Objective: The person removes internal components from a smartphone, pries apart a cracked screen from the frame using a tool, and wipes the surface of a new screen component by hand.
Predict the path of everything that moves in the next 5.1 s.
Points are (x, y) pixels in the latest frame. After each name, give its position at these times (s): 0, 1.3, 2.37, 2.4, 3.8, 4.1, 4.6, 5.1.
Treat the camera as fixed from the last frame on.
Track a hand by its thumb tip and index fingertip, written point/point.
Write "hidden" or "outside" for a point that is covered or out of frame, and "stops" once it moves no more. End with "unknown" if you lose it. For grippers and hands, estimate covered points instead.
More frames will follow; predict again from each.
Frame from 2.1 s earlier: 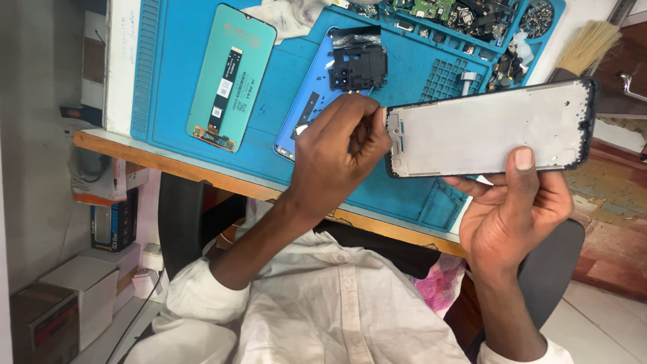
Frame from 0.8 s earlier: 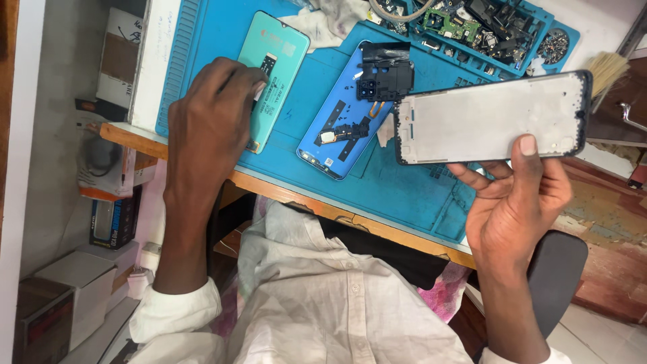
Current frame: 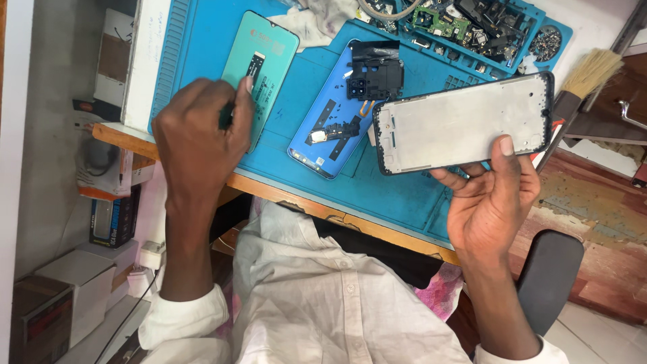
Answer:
black phone frame with silver inner plate: (463, 123) (451, 155) (466, 146) (467, 145) (428, 150) (435, 146) (437, 147) (431, 150)
left hand: (246, 87)/(236, 104) (369, 125)/(361, 112) (355, 120)/(348, 133) (352, 120)/(346, 132) (248, 91)/(235, 82) (236, 96)/(243, 69) (358, 149)/(337, 129) (342, 128)/(335, 128)
right hand: (511, 144)/(486, 138) (465, 180)/(457, 163) (495, 170)/(472, 167) (495, 171)/(472, 168) (465, 171)/(445, 175) (473, 165)/(452, 174) (474, 171)/(455, 162) (460, 174)/(441, 172)

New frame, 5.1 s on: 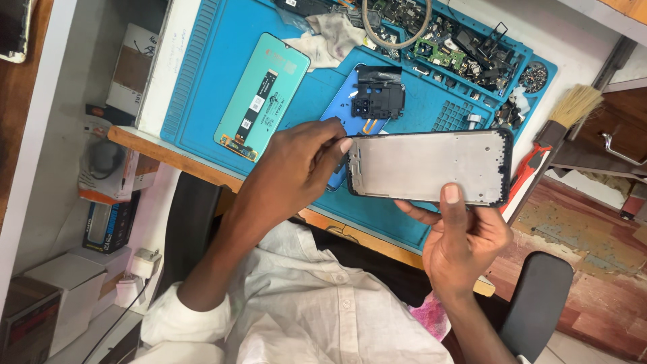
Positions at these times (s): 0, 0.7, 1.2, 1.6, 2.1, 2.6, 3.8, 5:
black phone frame with silver inner plate: (429, 167) (414, 167) (428, 159) (435, 153) (433, 154) (437, 155) (355, 68) (326, 68)
left hand: (347, 143)/(340, 143) (332, 156)/(325, 152) (291, 125)/(284, 123) (253, 102)/(253, 93) (259, 96)/(248, 100) (255, 98)/(253, 86) (278, 68)/(282, 72) (258, 80)/(254, 68)
right hand: (456, 190)/(437, 188) (439, 190)/(426, 213) (462, 178)/(444, 187) (473, 172)/(452, 178) (468, 173)/(450, 176) (473, 175)/(459, 190) (371, 106)/(370, 111) (340, 74)/(340, 58)

